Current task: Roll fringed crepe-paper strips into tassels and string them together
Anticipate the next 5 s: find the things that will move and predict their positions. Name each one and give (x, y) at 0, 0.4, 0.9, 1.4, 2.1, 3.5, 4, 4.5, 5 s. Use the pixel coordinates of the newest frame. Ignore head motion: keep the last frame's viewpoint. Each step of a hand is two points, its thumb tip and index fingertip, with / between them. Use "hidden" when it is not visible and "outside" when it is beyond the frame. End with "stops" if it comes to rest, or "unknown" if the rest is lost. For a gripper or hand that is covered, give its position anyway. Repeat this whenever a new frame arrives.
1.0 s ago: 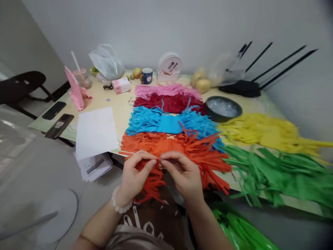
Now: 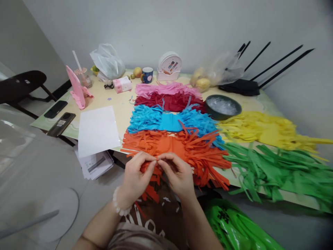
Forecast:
orange crepe-paper tassel: (152, 181) (156, 183) (155, 182) (156, 174) (82, 94) (103, 99) stops
blue fringed crepe-paper strip: (170, 122) (170, 122) (170, 122) (170, 122) (170, 122) (168, 117) (160, 119) (142, 124) (166, 142)
left hand: (155, 161)/(157, 163) (158, 162)/(157, 165) (157, 163)/(155, 162) (155, 159)/(154, 162) (103, 92)/(100, 95) (168, 106)/(169, 105) unknown
right hand: (158, 160)/(157, 160) (160, 158)/(158, 161) (159, 160)/(158, 159) (160, 150)/(159, 155) (164, 142)/(161, 143) (163, 121)/(163, 117) (184, 106)/(181, 105) (145, 133)/(143, 112) (195, 143)/(180, 136)

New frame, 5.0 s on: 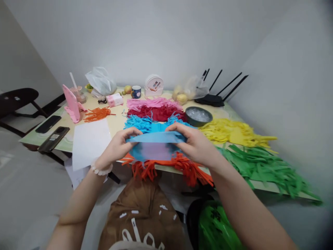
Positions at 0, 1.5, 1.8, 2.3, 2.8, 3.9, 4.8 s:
blue fringed crepe-paper strip: (155, 142) (161, 149) (162, 147) (162, 147) (163, 152) (160, 149) (159, 149)
left hand: (139, 140)/(143, 140) (155, 148)/(143, 149) (155, 147)/(140, 145) (153, 146)/(145, 144) (148, 146)/(148, 145) (146, 151)/(143, 152) (148, 151)/(148, 151)
right hand: (177, 143)/(166, 138) (169, 145)/(178, 151) (168, 146)/(183, 148) (173, 145)/(179, 147) (179, 151)/(174, 149) (171, 150)/(169, 148) (172, 151)/(169, 153)

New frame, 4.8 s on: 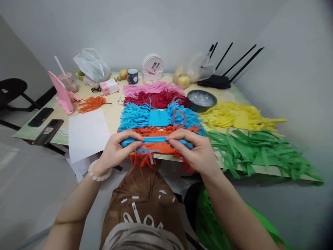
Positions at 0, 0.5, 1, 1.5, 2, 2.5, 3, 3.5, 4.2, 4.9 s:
blue fringed crepe-paper strip: (155, 140) (156, 141) (161, 148) (156, 144) (156, 143) (158, 151) (157, 152) (175, 131) (172, 146) (163, 147)
left hand: (143, 143)/(143, 142) (138, 142)/(144, 147) (154, 147)/(151, 152) (148, 144)/(148, 146) (145, 147)/(152, 148) (154, 153)/(157, 153) (148, 153)/(157, 151) (161, 141)/(166, 135) (167, 145)/(172, 151) (161, 143)/(161, 146)
right hand: (169, 141)/(166, 143) (171, 141)/(169, 143) (173, 149)/(167, 152) (165, 145)/(165, 146) (168, 147)/(163, 147) (171, 157)/(160, 158) (157, 156)/(155, 159) (164, 141)/(162, 141) (188, 99)/(190, 98) (193, 86)/(191, 92)

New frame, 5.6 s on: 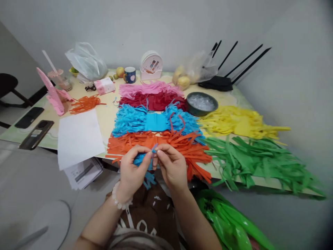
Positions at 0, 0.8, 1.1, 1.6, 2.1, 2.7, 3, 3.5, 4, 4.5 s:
blue fringed crepe-paper strip: (147, 163) (147, 173) (149, 172) (145, 176) (60, 125) (86, 108) stops
left hand: (150, 153)/(151, 156) (146, 160)/(148, 157) (149, 163)/(148, 160) (151, 164)/(150, 165) (59, 111)/(58, 113) (100, 102)/(103, 102) (149, 104)/(150, 106) (153, 109)/(151, 106) (155, 108)/(155, 105) (155, 107)/(153, 106)
right hand: (156, 151)/(156, 151) (150, 157)/(150, 158) (154, 158)/(153, 159) (150, 158)/(151, 161) (145, 157)/(140, 157) (162, 103)/(161, 104) (161, 108)/(159, 107) (163, 105)/(163, 106) stops

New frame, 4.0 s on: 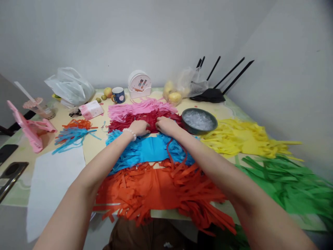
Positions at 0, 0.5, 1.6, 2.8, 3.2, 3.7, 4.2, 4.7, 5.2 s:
dark red fringed crepe-paper strip: (152, 122) (152, 121) (119, 103) outside outside outside outside outside outside
left hand: (150, 132)/(150, 128) (149, 130)/(147, 128) (102, 98)/(105, 101) outside outside unknown

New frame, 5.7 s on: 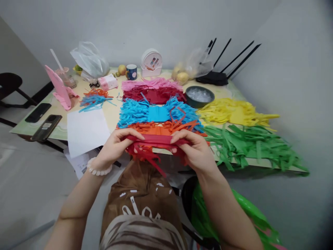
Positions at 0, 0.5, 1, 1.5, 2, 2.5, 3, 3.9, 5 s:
dark red fringed crepe-paper strip: (157, 141) (155, 141) (155, 142) (155, 139) (154, 142) (154, 141) (154, 143) (160, 153) (173, 134)
left hand: (139, 136)/(141, 141) (142, 141)/(134, 146) (144, 141)/(138, 143) (139, 141)/(142, 142) (143, 142)/(133, 150) (143, 143)/(140, 145) (142, 144)/(146, 142) (154, 152)/(155, 156) (154, 130)/(159, 128)
right hand: (173, 140)/(171, 144) (168, 142)/(169, 148) (165, 142)/(168, 142) (170, 141)/(169, 143) (174, 144)/(166, 148) (165, 143)/(164, 140) (165, 145)/(162, 142) (174, 162)/(163, 161) (180, 112)/(176, 113)

